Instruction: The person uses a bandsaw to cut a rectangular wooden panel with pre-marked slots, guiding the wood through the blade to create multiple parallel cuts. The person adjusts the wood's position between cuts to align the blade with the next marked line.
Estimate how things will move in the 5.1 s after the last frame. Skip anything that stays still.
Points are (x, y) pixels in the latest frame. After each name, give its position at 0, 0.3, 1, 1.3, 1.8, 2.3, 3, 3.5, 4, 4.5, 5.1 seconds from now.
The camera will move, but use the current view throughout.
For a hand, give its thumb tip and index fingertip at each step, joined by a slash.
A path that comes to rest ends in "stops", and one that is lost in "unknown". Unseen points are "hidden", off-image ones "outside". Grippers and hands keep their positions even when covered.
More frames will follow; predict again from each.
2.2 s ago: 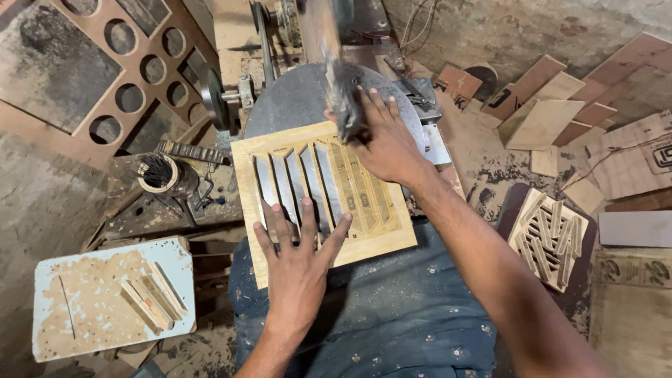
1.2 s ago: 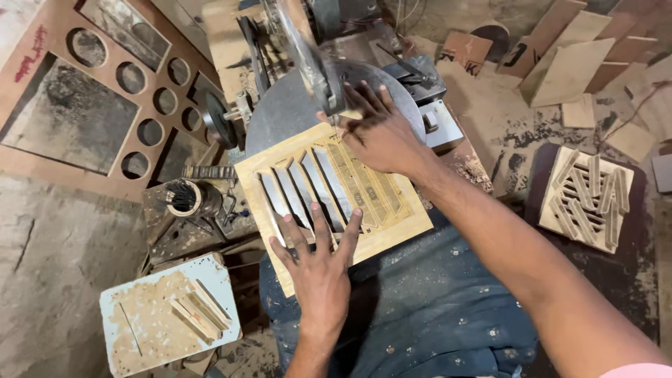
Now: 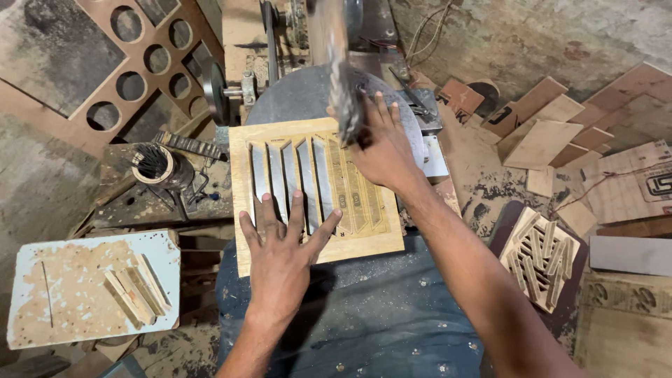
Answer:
slotted square wooden panel: (315, 193) (315, 190) (315, 183) (315, 180) (314, 178) (314, 174) (315, 169) (316, 164) (316, 162) (314, 159) (307, 166)
left hand: (290, 239)/(338, 210) (291, 236)/(337, 208) (289, 236)/(341, 203) (295, 233)/(341, 201) (295, 230)/(341, 197) (293, 226)/(342, 194) (297, 221)/(343, 189) (302, 218)/(341, 185) (299, 213)/(343, 182) (298, 211)/(339, 176) (346, 232)/(335, 183)
right hand: (344, 136)/(337, 115) (346, 134)/(334, 106) (355, 129)/(338, 105) (358, 135)/(340, 106) (349, 128)/(346, 89) (367, 135)/(359, 91) (360, 120)/(357, 83) (359, 120)/(353, 97) (360, 109)/(352, 91) (362, 124)/(367, 69) (365, 132)/(369, 75)

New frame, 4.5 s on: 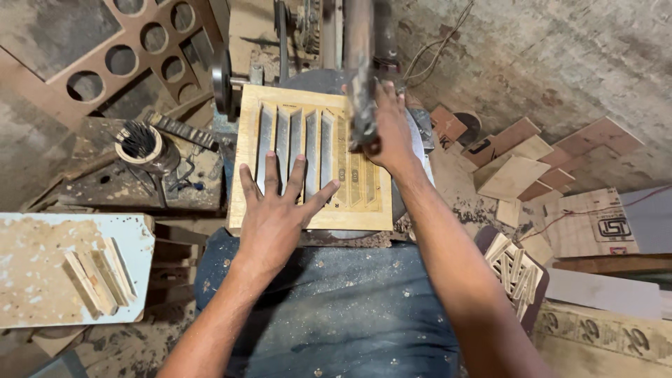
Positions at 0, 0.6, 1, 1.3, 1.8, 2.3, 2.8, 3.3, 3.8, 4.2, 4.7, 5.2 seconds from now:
slotted square wooden panel: (313, 160) (305, 166) (310, 162) (312, 159) (314, 154) (310, 152) (309, 155) (312, 186) (334, 177) (319, 171) (323, 167) (323, 167)
narrow wooden strip: hidden hidden hidden hidden hidden hidden hidden hidden (346, 166) (375, 315) (116, 283) (97, 280)
left hand: (292, 209)/(339, 178) (339, 235)/(334, 185) (342, 231)/(337, 182) (341, 232)/(336, 183) (342, 227)/(338, 178) (334, 227)/(331, 179) (331, 227)/(330, 179) (306, 241)/(335, 207) (350, 234)/(361, 199) (334, 256)/(357, 225) (136, 301)/(125, 273) (173, 211)/(148, 187)
right hand: (362, 133)/(374, 81) (364, 141)/(374, 86) (361, 140)/(359, 114) (369, 141)/(378, 86) (360, 127)/(364, 95) (445, 119)/(445, 105) (414, 161)/(424, 145) (404, 239)/(399, 227) (346, 226)/(355, 213) (403, 341)/(407, 331) (414, 273)/(420, 250) (465, 103)/(452, 104)

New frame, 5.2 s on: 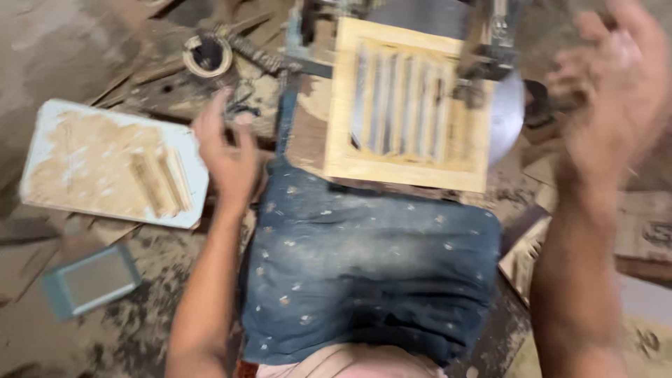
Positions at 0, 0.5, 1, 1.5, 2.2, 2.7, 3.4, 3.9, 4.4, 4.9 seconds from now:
slotted square wooden panel: (410, 105) (398, 108) (396, 107) (398, 107) (430, 88) (543, 71) (541, 65) (447, 91) (390, 113) (384, 111)
saw upper arm with blade clamp: (497, 26) (495, 11) outside stops
left hand: (244, 128)/(225, 98) (447, 103)/(433, 98) (440, 104)/(431, 98) (430, 101)/(431, 84) (377, 132)/(397, 99) (463, 99)/(469, 89) (467, 97)/(478, 84) (440, 68)/(460, 52) (335, 108)/(306, 63) (328, 102)/(301, 49)
right hand: (594, 57)/(576, 57) outside/(515, 14) outside outside (480, 111)/(463, 108) (508, 100)/(472, 108) (514, 92)/(485, 102) (503, 85)/(494, 65) (459, 107)/(474, 89) (440, 113)/(450, 96)

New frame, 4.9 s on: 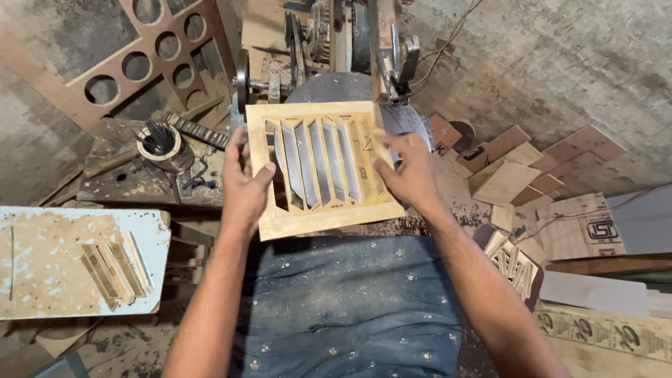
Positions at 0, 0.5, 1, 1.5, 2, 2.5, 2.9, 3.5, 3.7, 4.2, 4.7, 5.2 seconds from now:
slotted square wooden panel: (320, 166) (318, 165) (320, 165) (320, 165) (320, 165) (320, 165) (321, 165) (326, 168) (323, 159) (315, 152) stops
saw upper arm with blade clamp: (391, 58) (388, 62) (385, 68) (385, 79) (390, 82) (394, 91) (380, 84) (368, 75) (369, 69) (389, 81) stops
left hand: (274, 166)/(243, 126) (365, 149)/(360, 136) (371, 148)/(359, 114) (372, 154)/(371, 131) (379, 150)/(378, 135) (376, 154)/(372, 146) (349, 165)/(360, 145) (357, 264)/(362, 233) (333, 171)/(328, 148) (337, 138)/(331, 110) (340, 137)/(341, 109) (343, 137)/(343, 108)
right hand: (374, 159)/(379, 144) (385, 68)/(382, 58) (373, 34)/(412, 2) (362, 61)/(388, 65) (370, 71)/(391, 75) (375, 76)/(400, 81) (375, 186)/(385, 161) (353, 56)/(350, 67) (363, 71)/(366, 56) (410, 191)/(418, 158) (414, 182)/(417, 165) (362, 138)/(364, 131)

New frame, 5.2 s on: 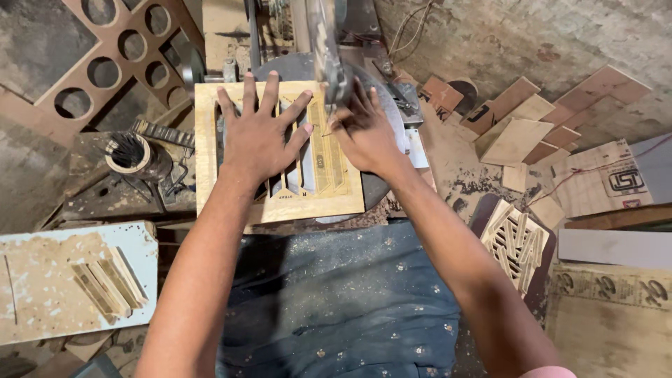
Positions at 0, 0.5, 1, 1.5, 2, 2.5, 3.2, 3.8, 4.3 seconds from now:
left hand: (309, 127)/(307, 94) (324, 219)/(309, 180) (319, 217)/(308, 184) (327, 212)/(312, 183) (332, 213)/(317, 185) (333, 212)/(318, 185) (330, 212)/(316, 186) (328, 208)/(315, 183) (324, 208)/(314, 181)
right hand: (333, 124)/(335, 115) (339, 126)/(348, 79) (344, 125)/(345, 86) (342, 119)/(328, 84) (334, 116)/(321, 85) (338, 112)/(329, 82) (343, 125)/(352, 79) (340, 125)/(342, 67) (331, 122)/(334, 75)

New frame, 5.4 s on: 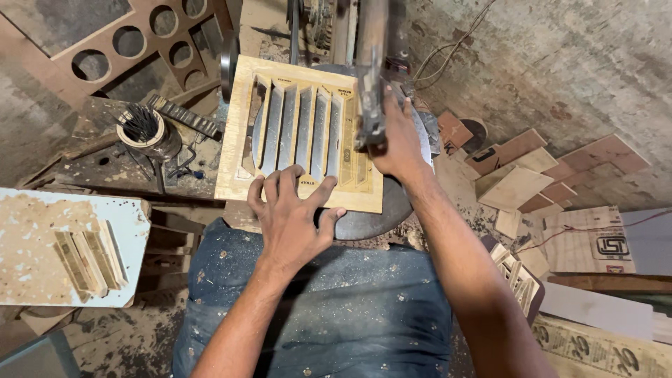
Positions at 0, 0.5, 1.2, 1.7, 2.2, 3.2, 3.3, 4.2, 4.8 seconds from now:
slotted square wooden panel: (304, 136) (306, 133) (306, 127) (308, 122) (305, 121) (312, 109) (313, 109) (323, 98) (325, 98)
left hand: (339, 210)/(333, 183) (341, 207)/(335, 180) (339, 202)/(334, 174) (340, 196)/(334, 168) (339, 195)/(331, 166) (334, 183)/(330, 153) (334, 183)/(329, 153) (322, 176)/(326, 145) (324, 175)/(325, 144)
right hand: (367, 132)/(386, 84) (395, 93)/(372, 83) (358, 137)/(366, 94) (362, 135)/(379, 86) (360, 148)/(388, 83) (379, 135)/(382, 59) (367, 145)/(394, 69) (375, 146)/(393, 88) (349, 175)/(372, 142)

